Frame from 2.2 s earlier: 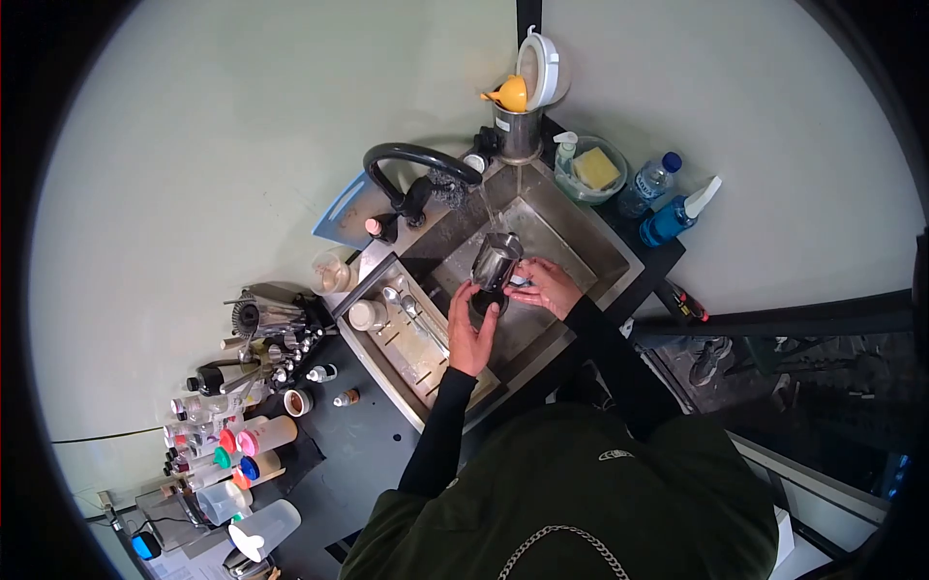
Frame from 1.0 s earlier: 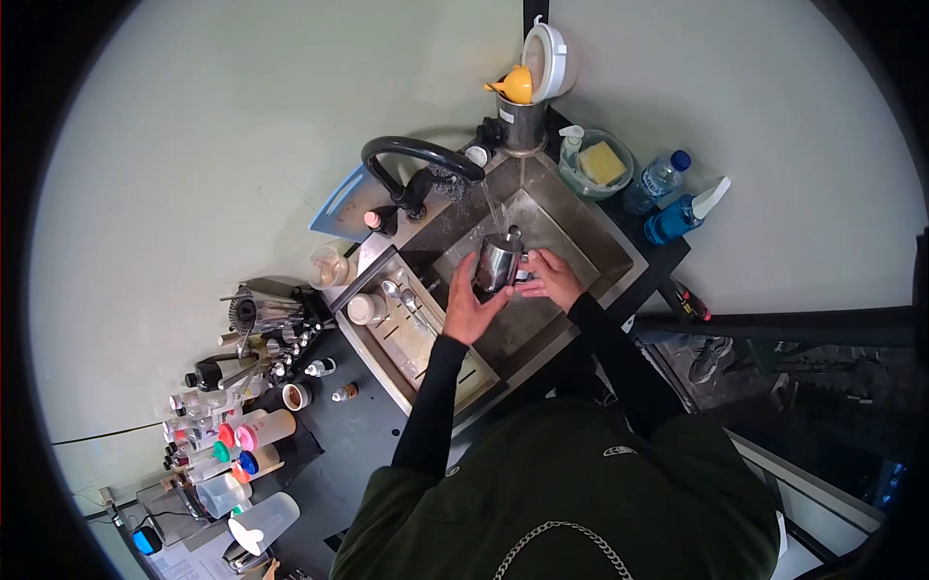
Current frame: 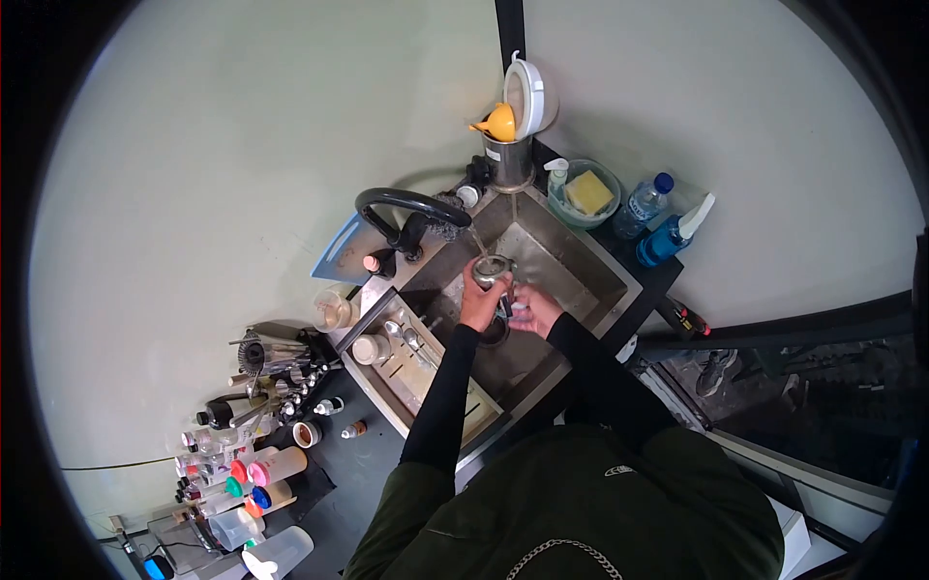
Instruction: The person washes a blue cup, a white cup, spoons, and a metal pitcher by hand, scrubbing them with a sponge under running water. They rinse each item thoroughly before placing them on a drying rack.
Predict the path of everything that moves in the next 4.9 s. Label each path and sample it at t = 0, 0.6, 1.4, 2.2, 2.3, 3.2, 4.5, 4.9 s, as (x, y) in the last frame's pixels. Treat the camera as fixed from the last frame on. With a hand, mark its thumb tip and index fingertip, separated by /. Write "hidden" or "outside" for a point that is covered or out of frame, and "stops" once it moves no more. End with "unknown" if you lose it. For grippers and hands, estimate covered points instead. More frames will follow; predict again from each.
left hand: (508, 275)/(481, 262) (473, 256)/(500, 255) (463, 267)/(478, 256) (495, 289)/(463, 259) (495, 290)/(464, 263) (515, 292)/(478, 257) (505, 316)/(460, 278) (503, 306)/(455, 268)
right hand: (521, 282)/(510, 294) (495, 278)/(499, 244) (491, 297)/(494, 250) (481, 297)/(486, 267) (482, 300)/(486, 271) (519, 288)/(502, 246) (482, 306)/(495, 263) (473, 291)/(490, 242)

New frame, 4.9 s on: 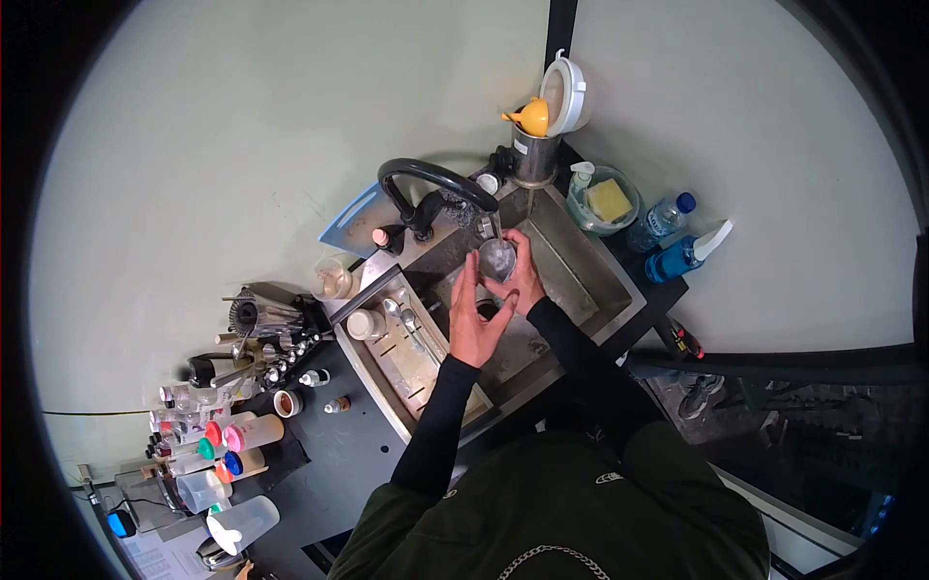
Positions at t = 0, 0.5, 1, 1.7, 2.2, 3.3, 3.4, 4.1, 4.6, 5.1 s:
small metal pitcher: (496, 260) (489, 256) (515, 274) (516, 318) (521, 245) (517, 242) (519, 261) (506, 283) (508, 277) (500, 285)
left hand: (514, 299)/(471, 253) (507, 301)/(461, 255) (517, 303)/(472, 262) (515, 333)/(496, 308) (519, 271)/(502, 243) (532, 254)/(527, 245) (514, 253)/(509, 244) (480, 261)/(506, 264) stops
right hand: (482, 279)/(508, 233) (477, 274)/(503, 230) (510, 288)/(532, 254) (520, 286)/(509, 318) (510, 266)/(526, 226) (518, 266)/(536, 224) (511, 281)/(524, 232) (502, 312)/(505, 258) (496, 292)/(530, 246) (496, 277)/(495, 263)

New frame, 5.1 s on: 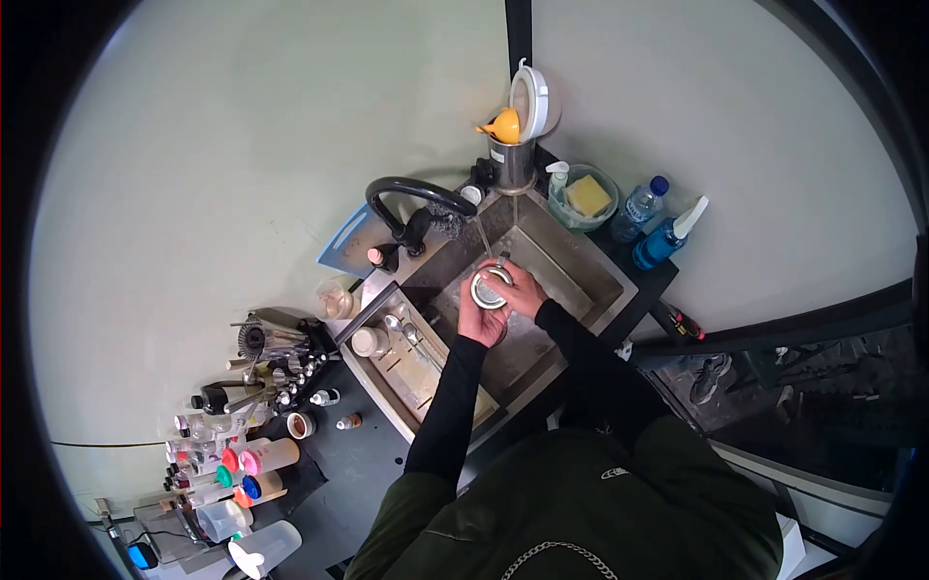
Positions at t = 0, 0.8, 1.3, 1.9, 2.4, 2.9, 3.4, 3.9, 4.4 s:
small metal pitcher: (491, 287) (500, 263) (504, 271) (504, 285) (494, 270) (490, 271) (497, 264) (490, 293) (486, 267)
left hand: (474, 271)/(498, 270) (501, 264)/(489, 255) (475, 263)/(488, 260) (491, 264)/(503, 267) (472, 258)/(498, 263) (469, 269)/(499, 275) (489, 279)/(491, 255) (477, 298)/(471, 279) (476, 284)/(468, 251)
right hand: (486, 280)/(484, 268) (515, 253)/(498, 260) (532, 261)/(512, 269) (506, 290)/(504, 262) (509, 275)/(511, 250) (511, 266)/(507, 262) (516, 283)/(518, 246) (501, 305)/(509, 270) (497, 280)/(501, 243)

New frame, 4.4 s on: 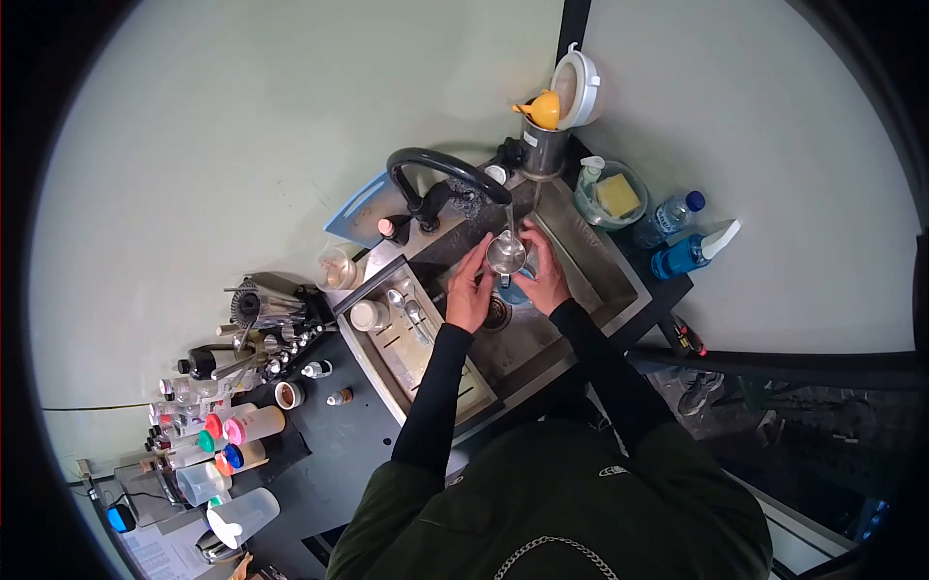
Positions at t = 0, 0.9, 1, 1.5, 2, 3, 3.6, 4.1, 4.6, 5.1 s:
small metal pitcher: (505, 255) (510, 313) (502, 319) (389, 356) (378, 345) stops
blue cup: (515, 287) (515, 287) (515, 287) (515, 287) (516, 285) (513, 258) (511, 251) (522, 259) (518, 268) (521, 251)
left hand: (493, 273)/(490, 238) (526, 326)/(496, 318) (511, 322)/(488, 322) (404, 360)/(371, 347) (394, 336)/(352, 323) (508, 270)/(505, 265) (533, 272)/(524, 270) (504, 233)/(502, 236) (513, 237)/(511, 236) (513, 255)/(493, 234)
right hand: (516, 271)/(525, 233) (524, 300)/(530, 322) (531, 297)/(530, 321) (523, 302)/(532, 304) (524, 289)/(527, 292) (530, 275)/(539, 259) (540, 241)/(517, 250) (539, 237)/(528, 247) (529, 241)/(510, 239) (551, 239)/(527, 237)

